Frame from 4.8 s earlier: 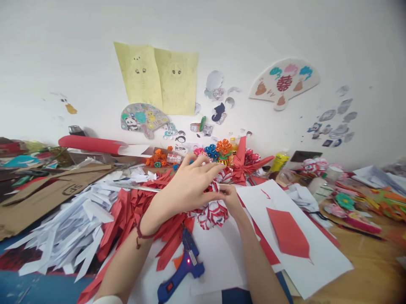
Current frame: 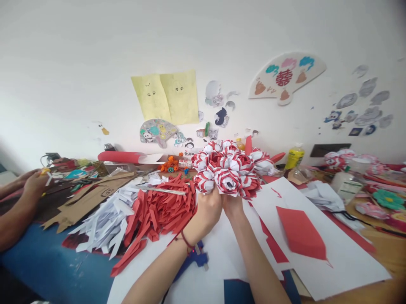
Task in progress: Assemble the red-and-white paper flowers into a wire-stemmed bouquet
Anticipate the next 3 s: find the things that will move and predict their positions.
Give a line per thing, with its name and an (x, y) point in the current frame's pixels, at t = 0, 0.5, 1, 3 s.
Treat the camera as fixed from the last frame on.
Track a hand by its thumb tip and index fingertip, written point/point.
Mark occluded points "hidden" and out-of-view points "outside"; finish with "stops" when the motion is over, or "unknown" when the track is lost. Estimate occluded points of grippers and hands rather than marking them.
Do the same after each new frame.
red-and-white paper flower bouquet: (228, 171) (223, 170) (224, 169) (220, 179)
left hand: (216, 187)/(221, 186) (214, 184)/(217, 184) (216, 186)/(220, 178) (214, 199)/(224, 188)
right hand: (229, 181)/(226, 174) (222, 177)/(223, 171) (221, 179)/(219, 180) unknown

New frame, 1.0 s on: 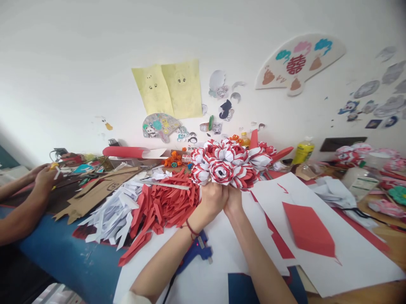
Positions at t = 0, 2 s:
red-and-white paper flower bouquet: (228, 165) (225, 174)
left hand: (221, 181)/(224, 174) (218, 195)/(228, 184)

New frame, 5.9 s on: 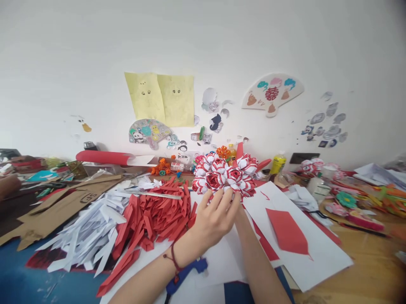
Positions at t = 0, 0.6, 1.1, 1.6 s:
red-and-white paper flower bouquet: (224, 176) (229, 168) (224, 167) (223, 169)
left hand: (234, 203)/(239, 194) (223, 190)/(220, 183) (222, 177)/(224, 180) (223, 180)/(224, 186)

